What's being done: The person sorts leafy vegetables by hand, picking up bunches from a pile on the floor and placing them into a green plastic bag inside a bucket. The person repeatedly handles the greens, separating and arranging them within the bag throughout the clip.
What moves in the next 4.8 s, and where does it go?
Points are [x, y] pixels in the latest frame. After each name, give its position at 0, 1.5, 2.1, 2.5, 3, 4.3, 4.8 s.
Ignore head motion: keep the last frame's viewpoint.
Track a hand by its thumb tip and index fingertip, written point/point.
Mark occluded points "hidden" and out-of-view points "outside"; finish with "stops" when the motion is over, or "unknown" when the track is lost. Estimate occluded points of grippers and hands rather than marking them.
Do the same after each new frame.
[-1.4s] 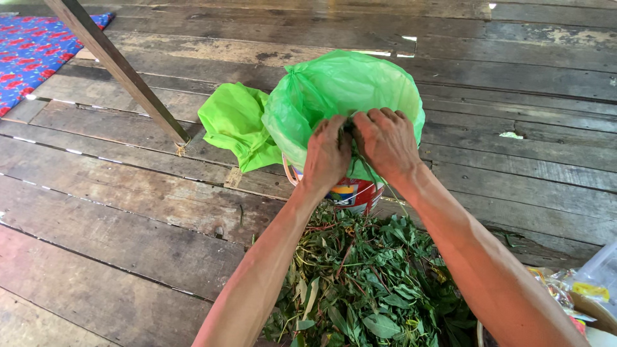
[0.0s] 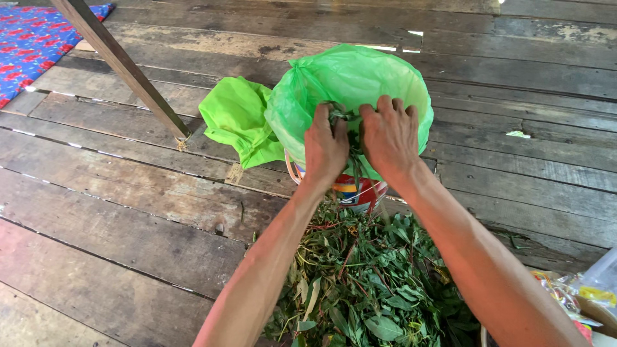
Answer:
left hand: [340, 118]/[337, 105] [334, 124]/[333, 101] [346, 125]/[346, 115] [343, 123]/[345, 112] [339, 120]/[341, 114] [343, 128]/[342, 111] [348, 129]/[354, 109]
right hand: [371, 124]/[364, 111] [361, 133]/[355, 89] [359, 131]/[358, 118] [363, 127]/[360, 120] [359, 128]/[362, 128] [356, 129]/[363, 115] [359, 134]/[354, 121]

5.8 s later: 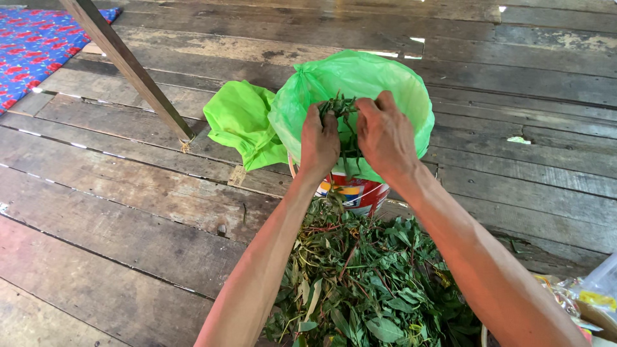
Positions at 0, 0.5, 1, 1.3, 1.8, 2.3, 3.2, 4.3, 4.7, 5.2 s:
bunch of leafy greens: [340, 116] [337, 127] [346, 136] [350, 135] [351, 129] [351, 133] [349, 128] [352, 135] [342, 129] [348, 131]
left hand: [329, 112]/[330, 103] [324, 111]/[325, 104] [340, 134]/[342, 112] [345, 135]/[347, 121] [333, 117]/[332, 111] [345, 123]/[344, 117] [333, 123]/[337, 103] [338, 122]/[340, 106] [325, 104]/[333, 91] [337, 109]/[335, 96]
right hand: [362, 117]/[358, 105] [354, 134]/[350, 122] [359, 137]/[344, 113] [356, 142]/[363, 129] [371, 138]/[366, 114] [359, 131]/[352, 114] [367, 137]/[368, 92] [364, 132]/[362, 119] [335, 143]/[331, 107] [358, 125]/[350, 115]

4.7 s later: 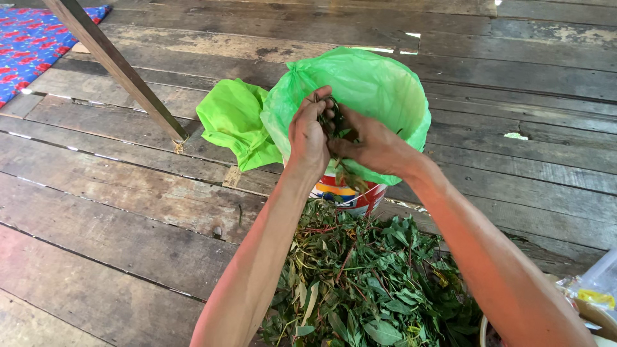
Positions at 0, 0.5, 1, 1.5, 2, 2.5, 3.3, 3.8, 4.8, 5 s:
bunch of leafy greens: [338, 130] [344, 132] [352, 138] [344, 132] [339, 125] [340, 115] [335, 127] [350, 130] [357, 132] [357, 132]
left hand: [320, 105]/[328, 90] [333, 109]/[331, 96] [343, 129]/[337, 123] [324, 103]/[331, 120] [331, 110]/[334, 106] [326, 107]/[326, 105] [312, 102]/[304, 90] [333, 140]/[333, 103] [334, 223]/[316, 212] [339, 233]/[323, 205]
right hand: [331, 144]/[327, 108] [355, 126]/[347, 116] [360, 128]/[350, 112] [345, 118]/[339, 103] [344, 136]/[341, 121] [358, 124]/[348, 104] [338, 147]/[333, 145] [361, 127]/[353, 115] [358, 229]/[362, 211] [352, 230]/[357, 202]

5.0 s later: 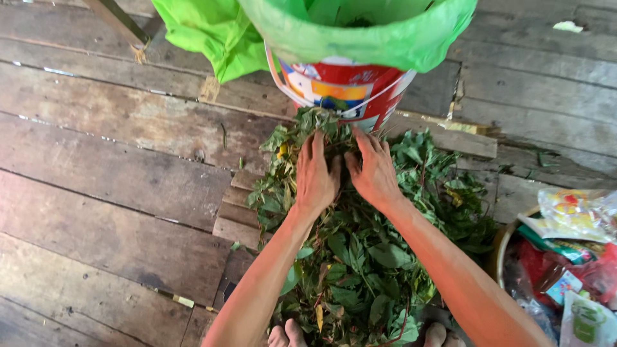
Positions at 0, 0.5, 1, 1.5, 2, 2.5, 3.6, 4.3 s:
bunch of leafy greens with red stems: [333, 143] [339, 146] [355, 97] [357, 58] [341, 59] [328, 68] [328, 88] [325, 78]
left hand: [335, 159]/[317, 129] [340, 164]/[342, 144] [354, 151]/[346, 95] [361, 100]/[353, 16] [334, 66]/[330, 10] [323, 50]/[322, 23] [327, 38]/[324, 38] [308, 25]/[301, 34]
right hand: [350, 156]/[355, 124] [349, 153]/[352, 146] [366, 119]/[370, 103] [356, 76]/[364, 35] [357, 58]/[349, 45] [348, 28]/[329, 12] [346, 42]/[337, 23] outside

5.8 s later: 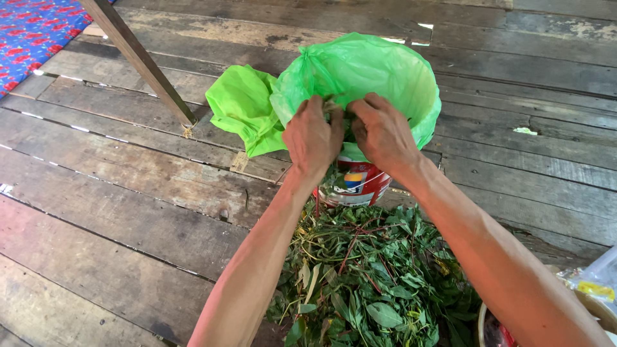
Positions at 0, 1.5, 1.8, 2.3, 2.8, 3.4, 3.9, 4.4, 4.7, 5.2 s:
left hand: [337, 111]/[324, 110] [306, 97]/[310, 98] [343, 98]/[343, 84] [342, 112]/[336, 102] [332, 106]/[328, 88] [345, 116]/[344, 103] [338, 101]/[331, 109] [344, 115]/[338, 99] [351, 111]/[345, 96] [330, 100]/[338, 95]
right hand: [356, 122]/[349, 111] [380, 112]/[382, 91] [365, 113]/[369, 110] [361, 131]/[362, 119] [365, 121]/[362, 77] [365, 119]/[365, 101] [387, 105]/[392, 92] [348, 117]/[341, 98] [371, 96]/[365, 95] [374, 118]/[360, 107]

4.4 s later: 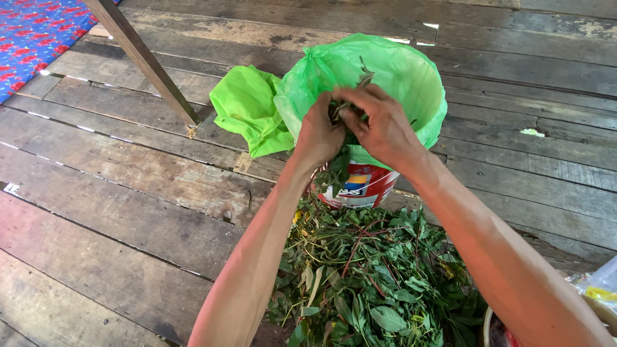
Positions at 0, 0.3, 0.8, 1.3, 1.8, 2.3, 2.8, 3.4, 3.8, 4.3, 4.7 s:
bunch of leafy greens with red stems: [341, 140] [340, 142] [340, 142] [343, 140] [357, 135] [355, 145] [355, 143] [350, 141] [350, 138] [357, 123] [351, 128]
left hand: [345, 114]/[340, 98] [352, 111]/[347, 96] [331, 99]/[339, 94] [328, 95]/[332, 90] [359, 130]/[350, 89] [338, 121]/[346, 107] [345, 118]/[340, 99] [340, 106]/[337, 86] [345, 117]/[342, 92] [362, 114]/[348, 96] [345, 120]/[345, 95]
right hand: [349, 117]/[343, 97] [373, 95]/[367, 94] [376, 117]/[362, 107] [351, 118]/[350, 110] [370, 89]/[365, 80] [370, 120]/[368, 119] [361, 124]/[351, 92] [359, 124]/[350, 113] [362, 120]/[355, 113] [379, 87]/[384, 81] [361, 118]/[357, 102]

